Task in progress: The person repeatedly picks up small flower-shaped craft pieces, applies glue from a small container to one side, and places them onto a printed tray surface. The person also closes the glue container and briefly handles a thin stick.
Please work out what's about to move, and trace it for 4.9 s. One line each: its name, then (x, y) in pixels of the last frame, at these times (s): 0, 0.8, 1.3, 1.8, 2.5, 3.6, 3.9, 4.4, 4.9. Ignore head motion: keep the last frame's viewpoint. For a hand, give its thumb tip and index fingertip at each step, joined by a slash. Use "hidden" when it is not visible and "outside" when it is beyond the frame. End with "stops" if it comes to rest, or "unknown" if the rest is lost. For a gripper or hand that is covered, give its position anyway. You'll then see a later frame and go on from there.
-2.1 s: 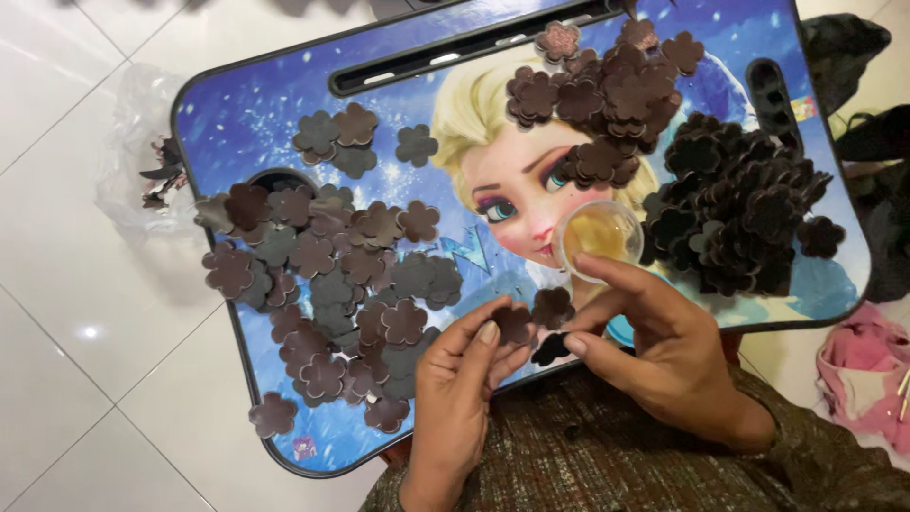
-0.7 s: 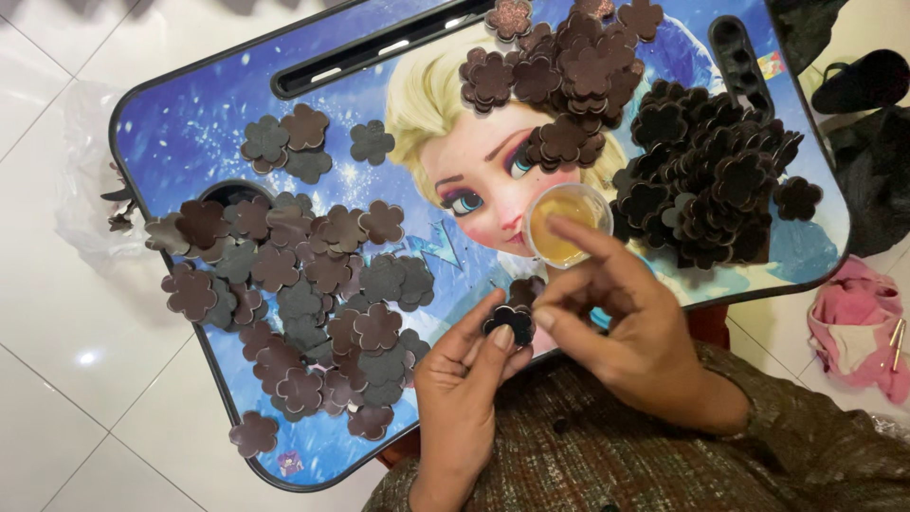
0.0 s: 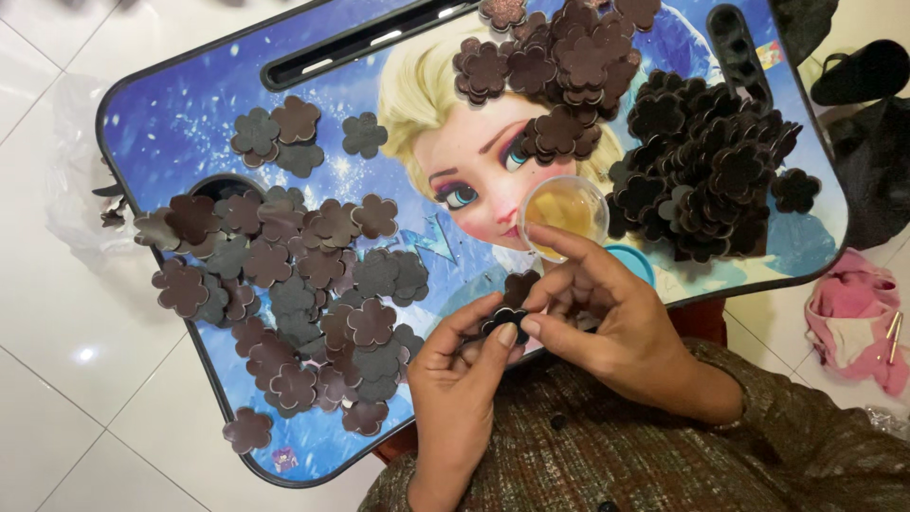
black flower piece: (505, 323) (509, 323) (508, 324) (514, 327) (509, 328) (493, 321) (486, 323) (490, 337) (676, 202)
brown flower piece: (503, 317) (507, 318) (507, 320) (515, 322) (509, 324) (495, 316) (488, 319) (494, 332) (678, 201)
left hand: (506, 330)/(496, 295) (478, 327)/(483, 296) (493, 330)/(478, 297) (505, 336)/(487, 294) (500, 337)/(483, 304) (468, 328)/(455, 287) (485, 334)/(457, 295) (467, 352)/(440, 307) (441, 331)/(421, 301)
right hand: (533, 331)/(534, 236) (531, 329)/(524, 232) (539, 316)/(532, 228) (532, 351)/(523, 248) (533, 349)/(531, 244) (523, 319)/(529, 218) (522, 328)/(527, 224) (541, 340)/(548, 233) (718, 204)/(812, 109)

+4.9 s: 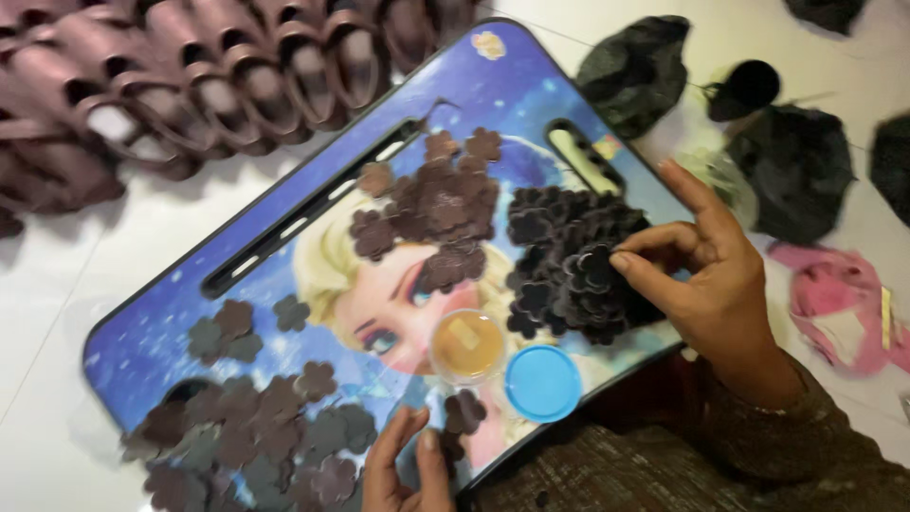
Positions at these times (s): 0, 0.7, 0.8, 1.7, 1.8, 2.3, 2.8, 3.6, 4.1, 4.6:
black flower piece: (590, 269) (615, 246) (617, 242) (617, 242) (617, 242) hidden hidden hidden hidden hidden
brown flower piece: (590, 269) (614, 246) hidden hidden hidden hidden hidden hidden hidden hidden
brown flower piece: (464, 412) (381, 417) (330, 422) (328, 450) stops
pile of brown and grey flower pieces: (256, 448) (256, 458) (253, 452) (284, 447) (288, 448) (301, 438) (294, 413) (329, 410) (319, 411) (310, 385)
left hand: (430, 436)/(404, 413) (402, 432)/(385, 400) (355, 430)/(336, 400) (357, 377)/(289, 317) (350, 407)/(274, 347) (431, 507)/outside (385, 464)/(227, 471) (261, 382)/(202, 344) (370, 464)/(248, 423) (397, 423)/(284, 401)
right hand: (623, 264)/(668, 167) (628, 240)/(647, 195) (624, 243)/(644, 203) (588, 323)/(608, 267) (582, 324)/(601, 263) (575, 334)/(593, 279) (571, 346)/(583, 294) (569, 346)/(582, 306) (564, 349)/(583, 308) (571, 340)/(588, 298)

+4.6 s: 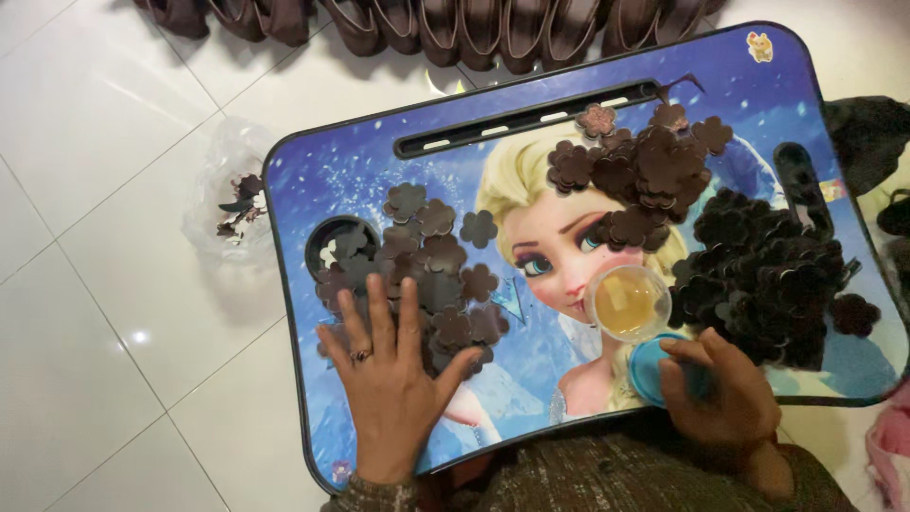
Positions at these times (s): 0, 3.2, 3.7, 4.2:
pile of brown and grey flower pieces: (409, 284) (394, 244) stops
open black plastic bag: hidden outside outside (908, 321)
right hand: (667, 361)/(715, 329) (899, 314)/outside (808, 361)/outside (840, 354)/outside

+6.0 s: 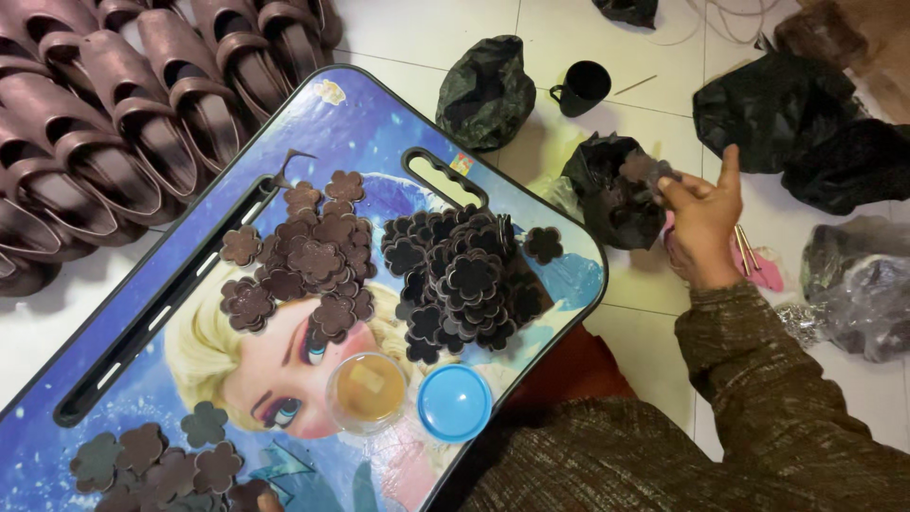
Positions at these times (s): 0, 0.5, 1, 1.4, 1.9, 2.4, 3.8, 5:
small bunch of brown flower pieces: (643, 176) (459, 399) (326, 508) outside outside outside (347, 489) (272, 420)
left hand: (370, 477)/(291, 463) (443, 490)/(369, 397) (369, 457)/(316, 418) (349, 451)/(308, 417) outside outside (321, 490)/(324, 428) (288, 412)/(240, 382)
right hand: (660, 171)/(738, 129) (531, 357)/(532, 217) (427, 422)/(399, 303) (448, 457)/(408, 366) (463, 426)/(404, 291) (459, 478)/(386, 378) (433, 417)/(393, 308) (497, 416)/(466, 399)

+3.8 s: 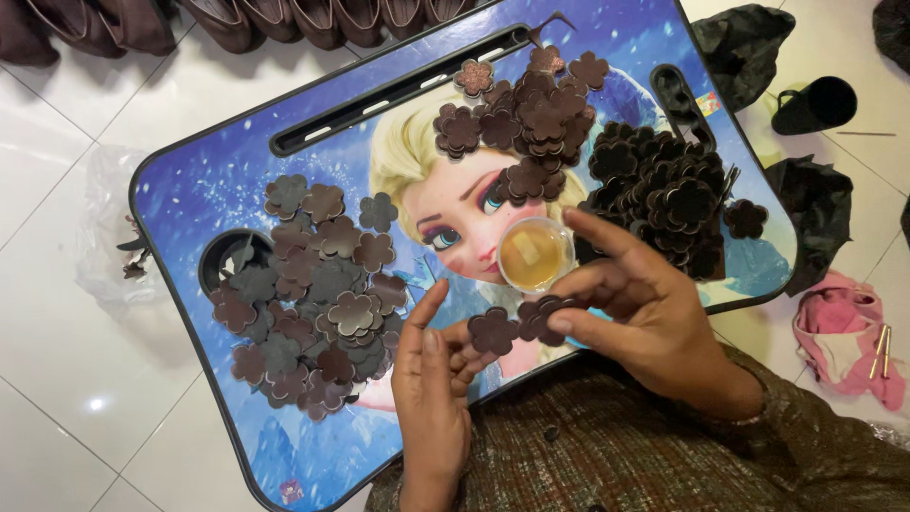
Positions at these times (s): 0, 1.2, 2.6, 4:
round blue lid: hidden (564, 331) (527, 268) (489, 312)
small bunch of brown flower pieces: (520, 324) (466, 237) (445, 271) (445, 271)
left hand: (433, 331)/(441, 288) (430, 255)/(397, 211) (503, 281)/(490, 250) (532, 346)/(445, 266)
right hand: (563, 323)/(572, 213) (588, 364)/(581, 331) (541, 248)/(562, 167) (542, 343)/(551, 291)

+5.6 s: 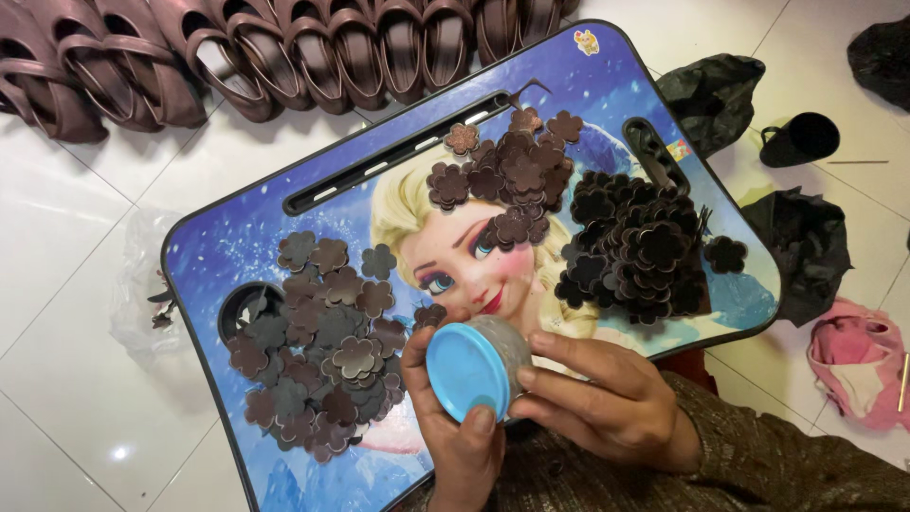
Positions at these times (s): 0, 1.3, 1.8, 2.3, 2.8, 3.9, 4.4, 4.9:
clear plastic glue container: (495, 356) (494, 334) (520, 398) (498, 402) (506, 411) (714, 369) (745, 196) (572, 116)
round blue lid: (466, 374) (487, 368) (525, 428) (502, 434) (509, 442) (723, 402) (757, 211) (576, 107)
left hand: (484, 406)/(430, 331) (493, 374)/(441, 327) (495, 449)/(483, 358) (446, 463)/(454, 358) (480, 460)/(480, 370) (472, 416)/(414, 342) (493, 400)/(488, 404) (503, 385)/(498, 382)
right hand: (522, 411)/(529, 377) (510, 412)/(512, 299) (534, 468)/(527, 343) (520, 473)/(547, 350) (537, 452)/(553, 381) (764, 400)/(800, 345) (813, 194)/(820, 178) (588, 83)/(618, 89)

